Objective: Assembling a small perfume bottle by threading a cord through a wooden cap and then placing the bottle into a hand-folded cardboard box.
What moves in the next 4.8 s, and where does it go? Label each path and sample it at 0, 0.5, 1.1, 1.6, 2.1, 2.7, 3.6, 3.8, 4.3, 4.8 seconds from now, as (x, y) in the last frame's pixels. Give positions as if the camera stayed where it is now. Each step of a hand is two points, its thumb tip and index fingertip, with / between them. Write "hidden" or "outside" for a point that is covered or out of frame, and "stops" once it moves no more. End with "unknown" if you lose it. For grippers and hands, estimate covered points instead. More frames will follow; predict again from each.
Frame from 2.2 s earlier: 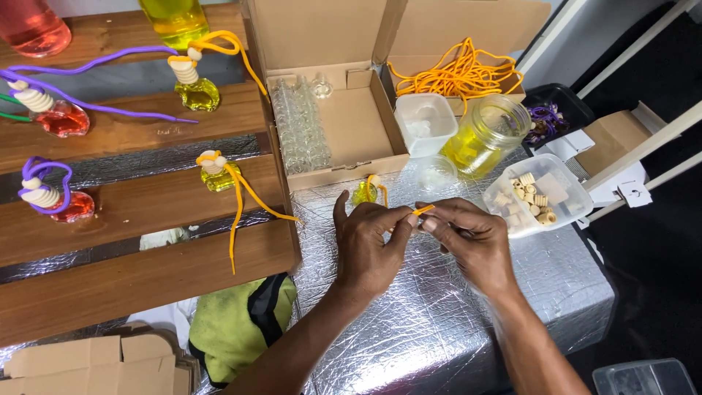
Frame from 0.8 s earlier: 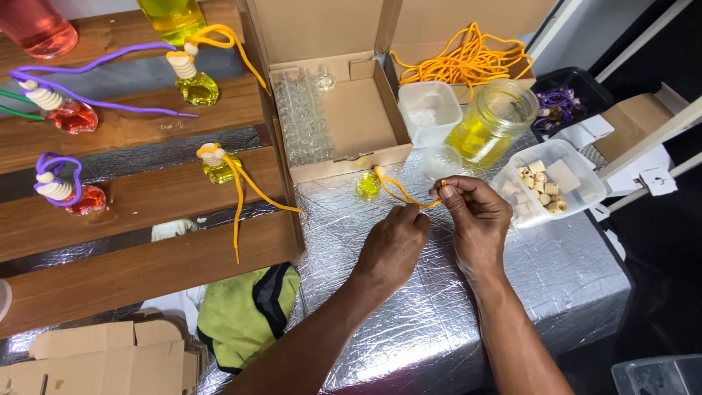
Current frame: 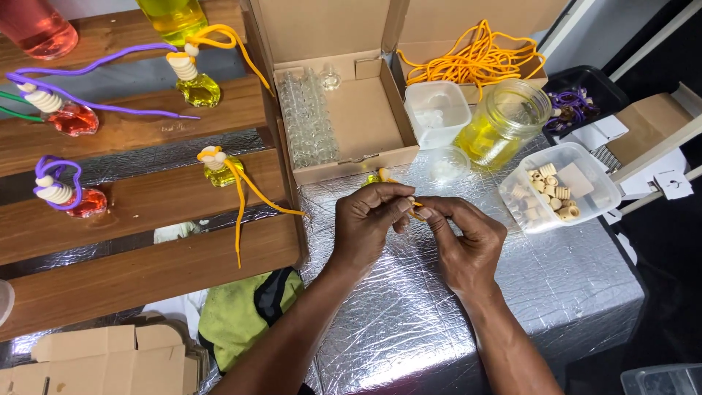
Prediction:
small yellow perfume bottle with wooden cap: (375, 179) (375, 179) (375, 179) (375, 179) (375, 179) (375, 179) (394, 217) (417, 226) (414, 229) (405, 219)
orange cord: (415, 204) (413, 206) (396, 186) (421, 225) (415, 232) (407, 226) (390, 187) (377, 182) (385, 179) (396, 184)
left hand: (411, 202)/(411, 189) (409, 199)/(409, 190) (418, 210)/(414, 201) (421, 217)/(417, 206) (417, 216)/(410, 210) (403, 206)/(405, 211) (347, 161)/(358, 164) (321, 156)/(325, 158) (336, 154)/(343, 141) (431, 227)/(422, 201)
right hand: (424, 206)/(418, 203) (422, 205)/(418, 204) (421, 207)/(414, 213) (424, 213)/(429, 205) (412, 221)/(412, 203) (411, 214)/(413, 214) (415, 213)/(416, 205) (420, 215)/(419, 206) (417, 218)/(419, 210) (427, 209)/(430, 201)

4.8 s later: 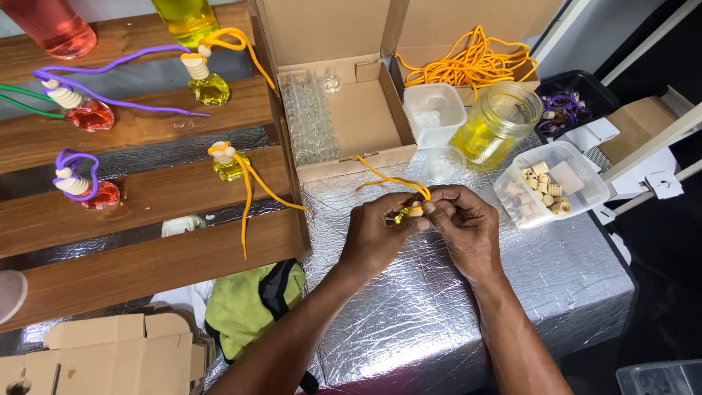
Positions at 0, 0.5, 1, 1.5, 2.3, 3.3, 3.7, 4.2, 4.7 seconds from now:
orange cord: (395, 181) (391, 183) (390, 185) (388, 177) (385, 174) (401, 174) (403, 173) (411, 178) (407, 179)
left hand: (429, 221)/(420, 198) (421, 224)/(420, 212) (415, 223)/(411, 212) (410, 197)/(408, 198) (397, 183)/(404, 187) (413, 221)/(420, 206) (416, 218)/(421, 199) (409, 225)/(412, 188) (409, 223)/(407, 183)
right hand: (425, 205)/(427, 197) (423, 206)/(421, 203) (416, 209)/(416, 204) (406, 211)/(407, 207) (399, 226)/(403, 210) (420, 202)/(421, 199) (410, 211)/(418, 199) (419, 211)/(431, 213) (418, 209)/(431, 216)

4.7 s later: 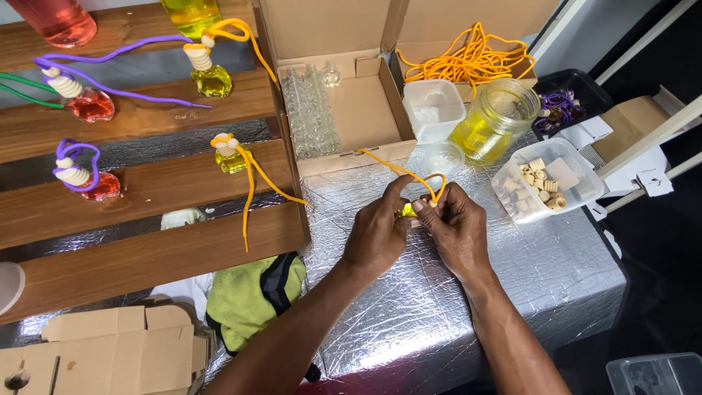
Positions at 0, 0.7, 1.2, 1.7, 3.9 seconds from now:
small yellow perfume bottle with wooden cap: (412, 208) (404, 202) (417, 200) (407, 199) (403, 197)
small foldable cardboard box: (107, 352) (107, 352) (107, 352) (90, 354) (400, 337)
left hand: (409, 217)/(408, 177) (402, 212)/(408, 195) (397, 236)/(414, 199) (202, 340)/(163, 307) (410, 376)/(388, 383)
right hand: (418, 203)/(431, 210) (422, 198)/(425, 183) (415, 207)/(415, 197) (421, 213)/(417, 186) (407, 285)/(371, 267)

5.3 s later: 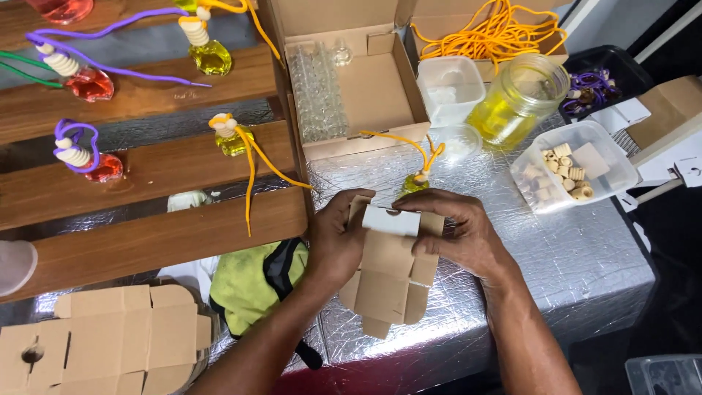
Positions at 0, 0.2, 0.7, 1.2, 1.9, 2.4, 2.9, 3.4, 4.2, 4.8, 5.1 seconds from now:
small foldable cardboard box: (388, 263) (388, 262) (395, 252) (393, 260) (398, 255) (399, 252) (399, 249) (393, 256) (405, 260) (396, 265) (401, 256)
left hand: (361, 202)/(371, 188) (361, 209)/(366, 190) (371, 221)/(375, 203) (369, 217)/(367, 206) (361, 198)/(375, 191) (362, 198)/(371, 198) (358, 196)/(367, 205) (367, 199)/(374, 203) (368, 197)/(385, 195) (383, 212)/(393, 206) (364, 200)/(375, 193)
right hand: (410, 250)/(399, 206) (413, 216)/(404, 202) (417, 202)/(420, 202) (414, 209)/(400, 202) (416, 203)/(422, 170) (426, 199)/(431, 195) (427, 198)/(431, 198) (419, 203)/(414, 211) (403, 209)/(398, 201) (410, 212)/(412, 206) (428, 216)/(415, 183)

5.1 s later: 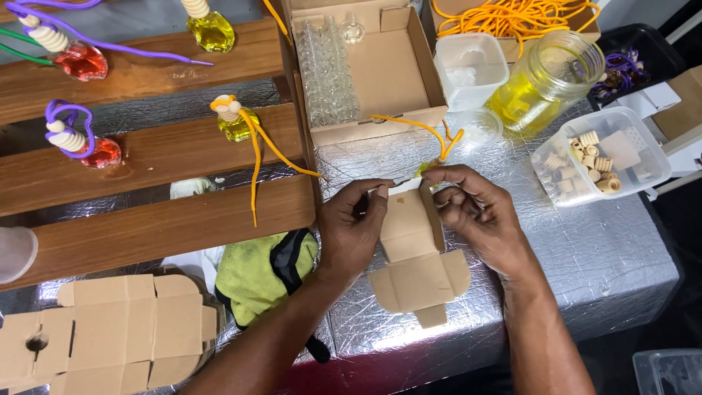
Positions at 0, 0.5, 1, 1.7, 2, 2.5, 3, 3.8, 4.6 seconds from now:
small yellow perfume bottle with wooden cap: (429, 168) (429, 168) (429, 168) (429, 168) (429, 168) (429, 168) (429, 168) (429, 168) (465, 153)
orange cord: (431, 128) (431, 128) (431, 128) (431, 128) (431, 128) (431, 128) (431, 128) (431, 128) (512, 139)
small foldable cardboard box: (415, 250) (418, 254) (414, 238) (416, 231) (418, 234) (416, 230) (410, 220) (402, 209) (416, 210)
left hand: (377, 191)/(388, 183) (383, 197)/(396, 194) (369, 195)/(380, 186) (376, 190)/(383, 171) (388, 193)/(387, 177) (400, 204)/(395, 179) (384, 193)/(382, 173) (415, 222)/(377, 173) (417, 226)/(384, 180)
right hand: (445, 209)/(431, 173) (422, 240)/(421, 181) (417, 215)/(422, 199) (407, 221)/(411, 179) (409, 220)/(413, 181) (409, 222)/(425, 198) (408, 214)/(430, 220) (423, 215)/(425, 197) (472, 155)/(483, 142)

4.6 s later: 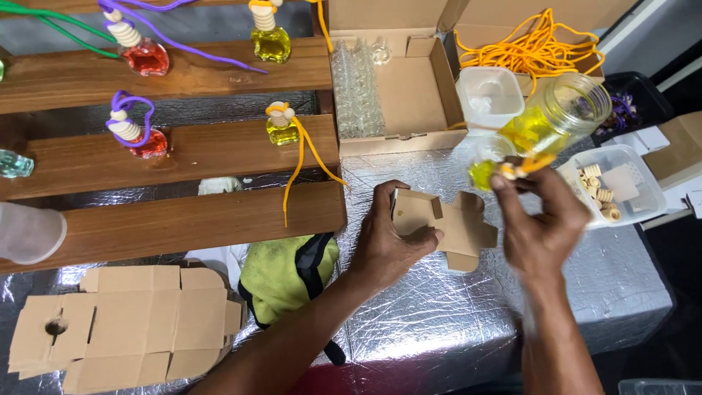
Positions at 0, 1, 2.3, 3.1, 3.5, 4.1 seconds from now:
small yellow perfume bottle with wooden cap: (489, 173) (403, 220) (407, 224) (405, 220) stops
orange cord: (534, 163) (421, 180) (441, 195) (405, 207) (394, 213) (395, 215)
small foldable cardboard box: (437, 223) (424, 221) (438, 229) (424, 223) (414, 217) (423, 225)
left hand: (438, 238)/(408, 193) (430, 233)/(404, 192) (422, 227)/(409, 197) (444, 241)/(408, 192) (436, 232)/(407, 190) (431, 233)/(401, 190)
right hand: (495, 175)/(506, 165) (436, 198)/(441, 189) (453, 196)/(436, 191) (426, 224)/(430, 227) (412, 228)/(392, 222) (417, 228)/(398, 226)

